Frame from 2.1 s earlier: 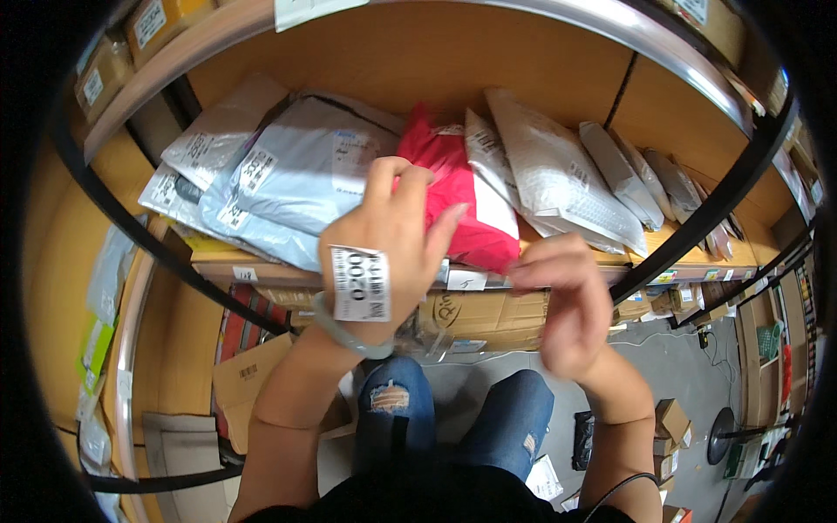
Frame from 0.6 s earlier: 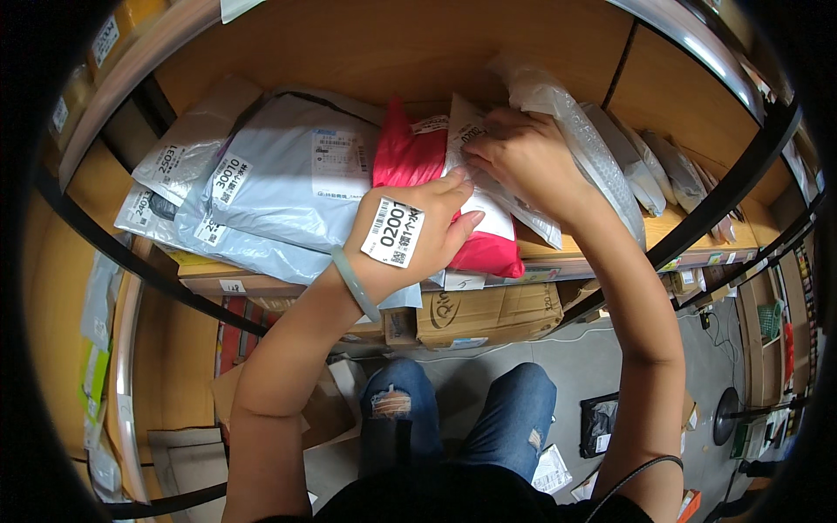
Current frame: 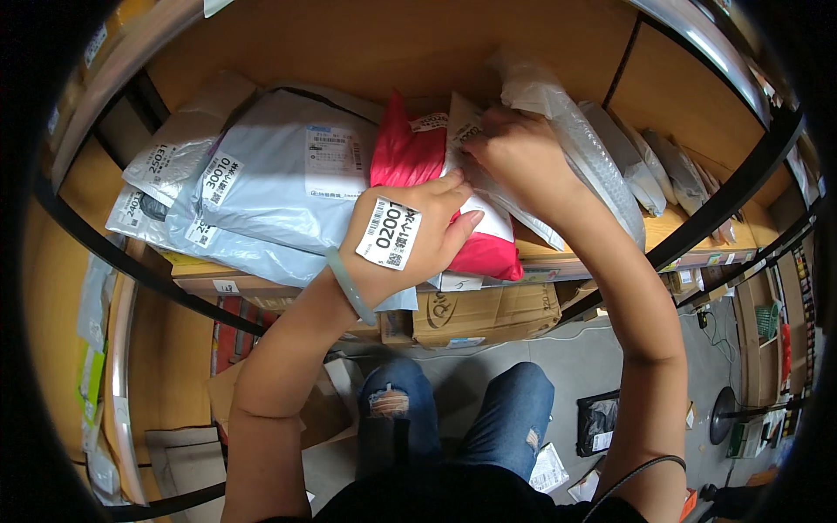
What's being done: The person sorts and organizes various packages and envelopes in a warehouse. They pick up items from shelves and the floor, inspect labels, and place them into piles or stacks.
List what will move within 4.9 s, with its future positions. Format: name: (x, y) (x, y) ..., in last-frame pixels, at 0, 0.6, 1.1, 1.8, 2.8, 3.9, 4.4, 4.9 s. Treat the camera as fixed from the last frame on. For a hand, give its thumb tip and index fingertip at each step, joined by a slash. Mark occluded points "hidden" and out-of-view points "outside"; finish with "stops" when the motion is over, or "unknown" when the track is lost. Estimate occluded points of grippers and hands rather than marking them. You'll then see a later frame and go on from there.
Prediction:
white sticker numbered 02001: (390, 234) (388, 131) hidden hidden hidden hidden hidden hidden
white sticker numbered 02002: (466, 136) (462, 157) (456, 186) (489, 197) (479, 209) (478, 209) (477, 200) (483, 201)
white padded mailer with blue-marked label: (479, 157) (474, 131) (471, 198) (477, 197) (468, 202) (474, 209) (468, 216) (470, 219)
large bubble-wrap mailer: (578, 141) (581, 143) (559, 158) stops
red plastic mailer: (426, 173) (453, 207) (402, 192) stops
left hand: (471, 216)/(461, 191) (476, 133)/(455, 141) (447, 211)/(448, 209) (489, 240)/(494, 229) (483, 249)/(487, 241) (480, 232)/(481, 238) (468, 233)/(463, 244) (475, 243)/(489, 217)
right hand: (485, 160)/(482, 152) (495, 154)/(486, 139) (494, 184)/(486, 180) (497, 231)/(510, 223) (504, 230)/(511, 228) (494, 232)/(497, 228) (493, 212)/(490, 223) (490, 212)/(486, 223)

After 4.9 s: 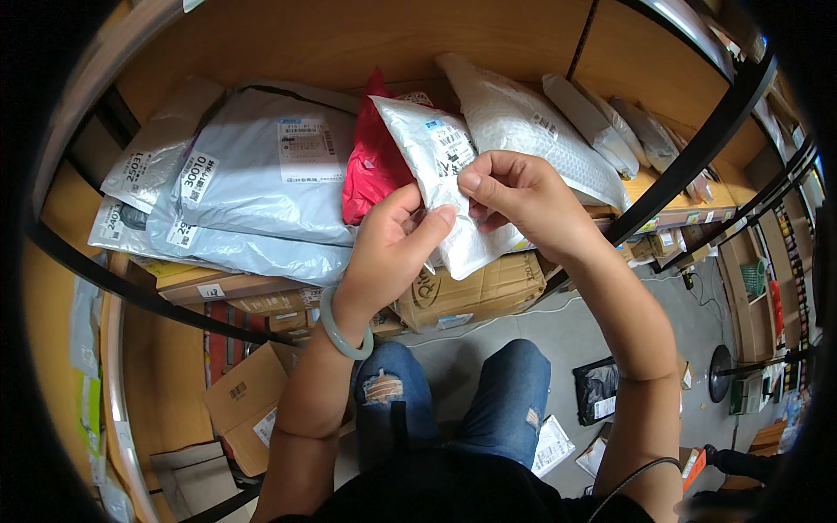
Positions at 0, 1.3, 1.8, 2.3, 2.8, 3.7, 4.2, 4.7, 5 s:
white sticker numbered 02001: hidden hidden hidden hidden (297, 342) (309, 388) (540, 393) (519, 292) (513, 291)
white sticker numbered 02002: (452, 163) (432, 192) (441, 194) (502, 115) (515, 239) (644, 268) (619, 194) (648, 143) (648, 131)
white padded mailer with blue-marked label: (442, 183) (424, 180) (431, 193) (436, 204) stops
large bubble-wrap mailer: (526, 128) (526, 128) (526, 128) (526, 128) (526, 128) (526, 128) (503, 112) (511, 105) (505, 102)
left hand: (450, 213)/(461, 187) (422, 240)/(434, 213) (429, 236)/(436, 214) (420, 251)/(423, 222) (403, 250)/(381, 246) (353, 293)/(349, 283) (562, 308)/(552, 295) (553, 233)/(536, 232) (548, 245)/(530, 238)
right hand: (461, 180)/(459, 193) (438, 225)/(446, 209) (442, 188)/(457, 191) (520, 107)/(527, 101) (530, 247)/(537, 235) (639, 218)/(572, 107) (630, 190)/(566, 120) (661, 150)/(590, 77) (659, 136)/(586, 72)

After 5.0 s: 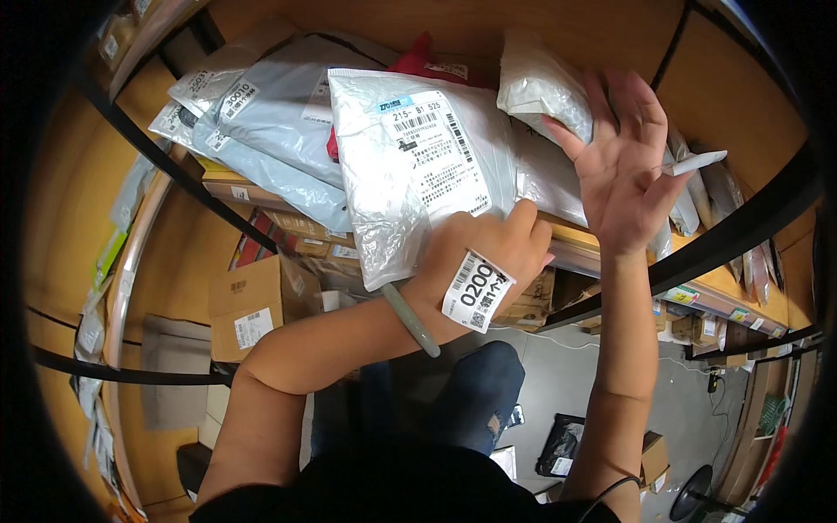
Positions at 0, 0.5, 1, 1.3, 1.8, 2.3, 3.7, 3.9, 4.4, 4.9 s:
white sticker numbered 02002: (696, 162) (689, 160) (692, 163) (694, 165) (673, 243) (561, 199) (593, 253) (593, 253) (574, 188) (558, 183)
white padded mailer with blue-marked label: (418, 167) (422, 165) (420, 166) (422, 167) (479, 172) stops
large bubble-wrap mailer: (549, 94) (544, 94) (547, 92) (549, 91) (569, 121) (638, 120) (634, 116) (633, 120) (633, 115) (623, 112)
clear plastic wrapper: hidden hidden hidden hidden hidden hidden (519, 253) (526, 258) (523, 278) (516, 272)
left hand: (538, 260)/(517, 243) (528, 259)/(508, 250) (529, 259)/(506, 249) (529, 258)/(509, 243) (545, 161)/(532, 128) (582, 77)/(582, 61) (529, 67)/(555, 38) (528, 70)/(557, 41) (529, 78)/(560, 50) (532, 74)/(566, 50)

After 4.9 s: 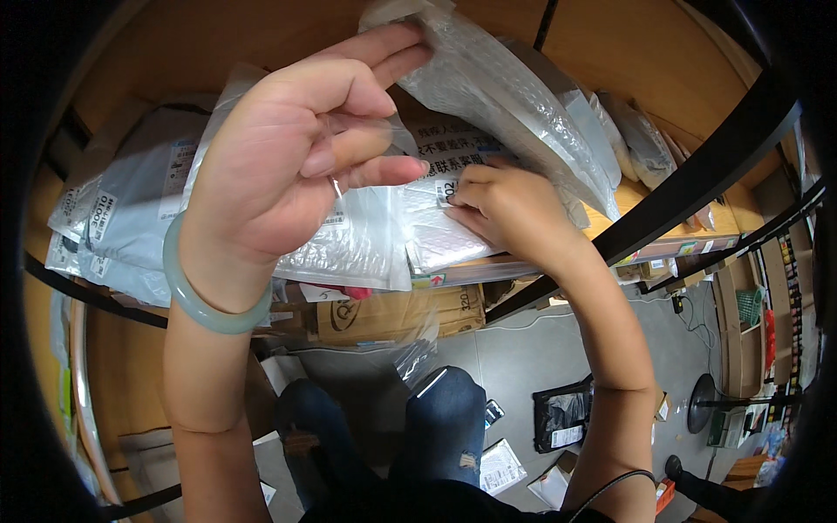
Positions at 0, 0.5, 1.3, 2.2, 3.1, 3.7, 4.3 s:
white sticker numbered 02001: hidden hidden (324, 385) (275, 80) (245, 185) (263, 168) (263, 168)
white padded mailer with blue-marked label: (347, 233) (347, 233) (347, 233) (312, 166) (271, 180) (303, 187) (316, 114)
large bubble-wrap mailer: (500, 102) (487, 104) (387, 160) (387, 160) (387, 160) (414, 130) (470, 132)
clear plastic wrapper: (413, 343) (408, 354) (260, 343) hidden hidden hidden hidden
left hand: (362, 91)/(411, 39) (371, 110)/(415, 53) (411, 398)/(413, 359) (227, 148)/(234, 174) (261, 302)/(236, 193) (257, 253)/(285, 220) (321, 172)/(333, 167)
right hand: (456, 221)/(467, 208) (449, 237)/(453, 185) (350, 437)/(334, 393) (284, 103)/(306, 103) (258, 208)/(268, 181) (438, 193)/(423, 123) (456, 261)/(451, 226)

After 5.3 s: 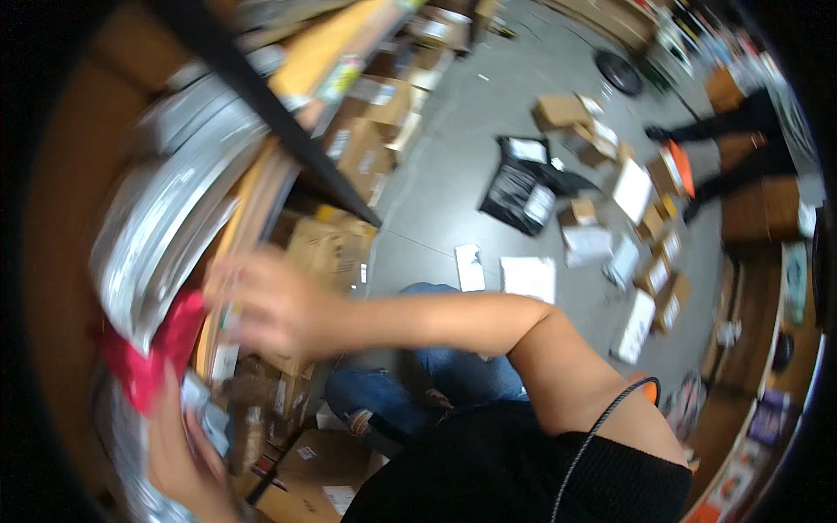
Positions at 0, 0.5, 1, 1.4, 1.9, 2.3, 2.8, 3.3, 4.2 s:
cardboard box with large white label: hidden (600, 156) (600, 156) (600, 156) (600, 156) (600, 156) (600, 156) (594, 128) (683, 295)
small wooden stool: hidden (558, 407) (558, 407) (558, 407) (558, 407) (578, 413) (516, 370) (525, 353) (548, 332)
left hand: (184, 402)/(162, 364) (382, 358)/(376, 334) (598, 412)/(616, 419) (571, 424)/(563, 398) (534, 435)/(509, 443) (540, 345)/(516, 353) (594, 167)/(600, 143) (596, 137)/(574, 114) (663, 281)/(689, 282)
right hand: (232, 345)/(212, 307) (405, 373)/(364, 373) (660, 443)/(663, 420) (673, 369)/(668, 375) (709, 416)/(700, 427) (577, 409)/(572, 417) (565, 398)/(563, 405) (577, 387)/(576, 393) (713, 278)/(685, 251)

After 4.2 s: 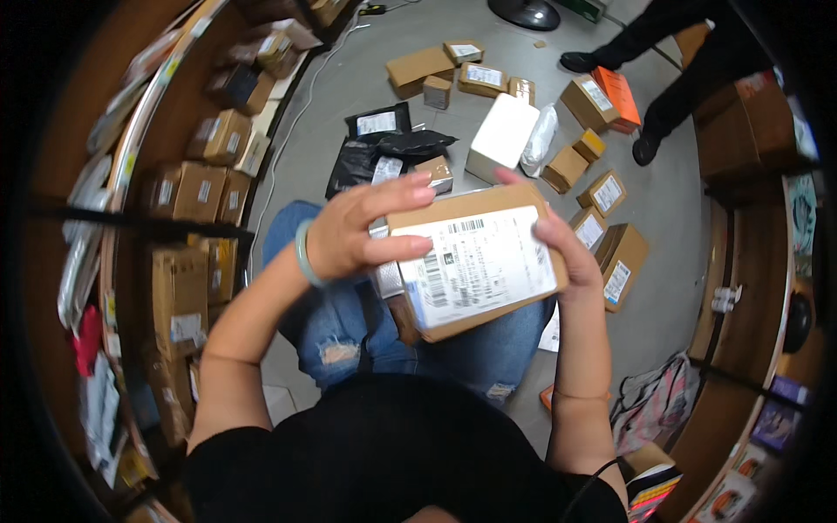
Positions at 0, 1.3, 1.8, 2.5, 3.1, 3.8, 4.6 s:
cardboard box with large white label: (477, 259) (441, 216) (356, 115) (365, 120) (353, 119) (337, 110) (343, 87)
small cardboard box with white label: (437, 92) (437, 92) (437, 92) (444, 97) (421, 103) (363, 89) (363, 89)
left hand: (408, 243)/(423, 237) (427, 231)/(409, 189) (328, 108)/(347, 116) (340, 124)/(353, 129) (327, 120)/(335, 125) (319, 110)/(324, 119) (339, 118)/(340, 117)
right hand: (542, 213)/(502, 178) (472, 274)/(506, 215) (448, 89)/(452, 81) (452, 96)/(447, 100) (431, 101)/(431, 102) (399, 87)/(400, 91) (484, 93)/(486, 63)

